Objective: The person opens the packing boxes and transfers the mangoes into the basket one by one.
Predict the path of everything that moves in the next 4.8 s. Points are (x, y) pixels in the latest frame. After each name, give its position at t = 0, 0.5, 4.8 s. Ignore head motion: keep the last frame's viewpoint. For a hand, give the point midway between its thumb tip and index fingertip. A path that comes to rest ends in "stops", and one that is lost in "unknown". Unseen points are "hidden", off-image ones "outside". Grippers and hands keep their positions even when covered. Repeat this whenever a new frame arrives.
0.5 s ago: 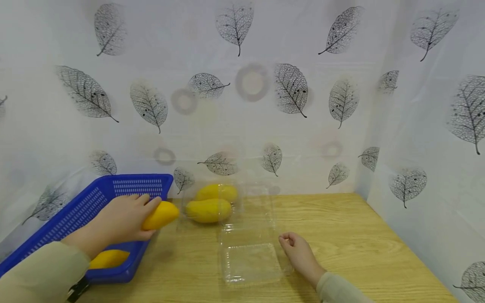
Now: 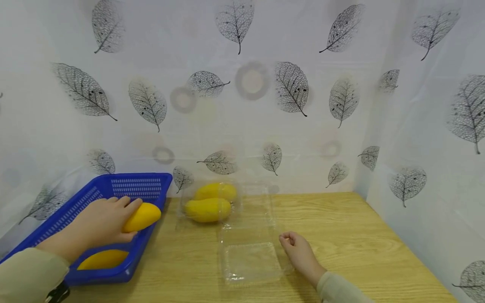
orange-yellow mango: (136, 219) (116, 222) (83, 257)
left hand: (138, 219) (120, 224) (123, 198)

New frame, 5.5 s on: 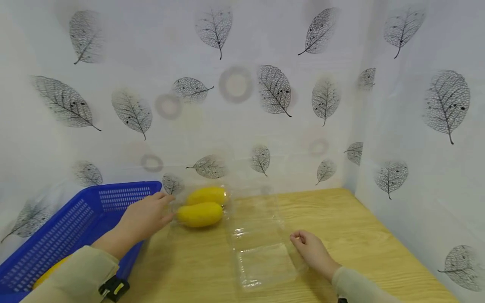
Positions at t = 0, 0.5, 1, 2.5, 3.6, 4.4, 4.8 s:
clear plastic clamshell box: (259, 242) (269, 241) (281, 237) (317, 223) (322, 217) (318, 220) (318, 220)
clear plastic clamshell box: (202, 209) (202, 209) (201, 208) (201, 208) (206, 213) (223, 226) (228, 230)
plump yellow mango: (207, 197) (207, 197) (207, 197) (207, 197) (207, 197) (224, 214) (230, 218)
long yellow mango: (200, 215) (200, 215) (200, 215) (200, 215) (205, 220) (219, 235) (225, 241)
left hand: (175, 207) (185, 220) (194, 223) (198, 221) (207, 231) (218, 251) (223, 259)
right hand: (290, 239) (299, 237) (311, 234) (349, 219) (354, 212) (339, 210) (312, 212)

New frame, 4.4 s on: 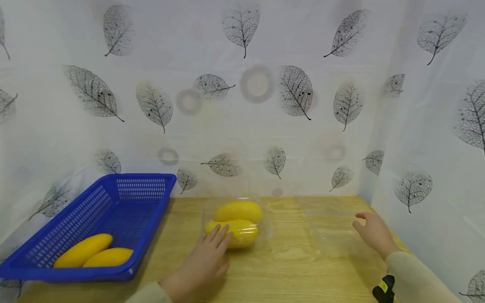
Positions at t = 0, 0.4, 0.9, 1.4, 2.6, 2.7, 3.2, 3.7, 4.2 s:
clear plastic clamshell box: (236, 225) (241, 229) (244, 231) (242, 231) (250, 241) stops
plump yellow mango: (239, 212) (244, 217) (247, 219) (246, 219) (253, 228) stops
long yellow mango: (232, 233) (237, 239) (240, 241) (239, 241) (245, 252) stops
left hand: (230, 249) (234, 257) (233, 250) (204, 232) (213, 262) (213, 262) (213, 264) stops
right hand: (355, 219) (327, 218) (291, 238) (283, 243) (289, 259) stops

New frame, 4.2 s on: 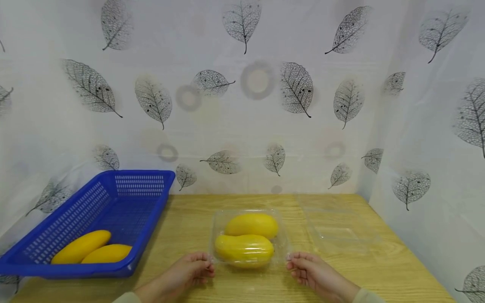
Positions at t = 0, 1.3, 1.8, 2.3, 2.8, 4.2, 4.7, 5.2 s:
clear plastic clamshell box: (249, 239) (249, 238) (249, 238) (249, 237) (250, 234) (250, 225) stops
left hand: (212, 264) (212, 262) (212, 258) (209, 249) (213, 226) (218, 179) (219, 198) (216, 208)

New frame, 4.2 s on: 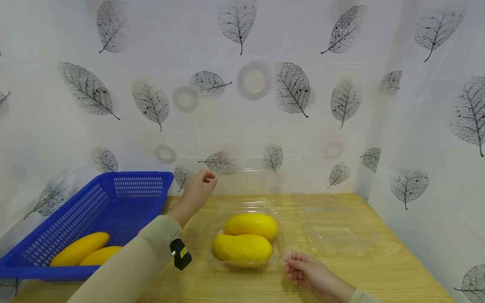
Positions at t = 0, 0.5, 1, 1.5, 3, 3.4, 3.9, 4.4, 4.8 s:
left hand: (216, 179) (217, 199) (214, 208) (216, 209) (255, 224) (256, 224) (256, 219) (253, 216) (247, 215)

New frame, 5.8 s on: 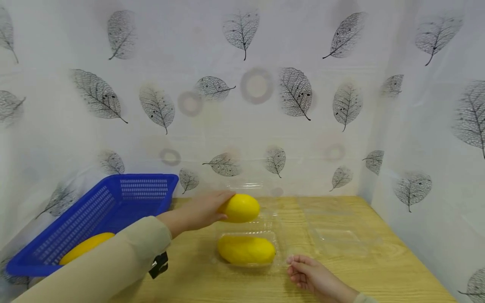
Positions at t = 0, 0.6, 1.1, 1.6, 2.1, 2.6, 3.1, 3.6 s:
plump yellow mango: (234, 208) (218, 202) (205, 195) (192, 190) (182, 184) (167, 182) (155, 179) (145, 181)
left hand: (233, 207) (216, 200) (202, 191) (189, 187) (179, 181) (165, 177) (154, 173) (145, 174)

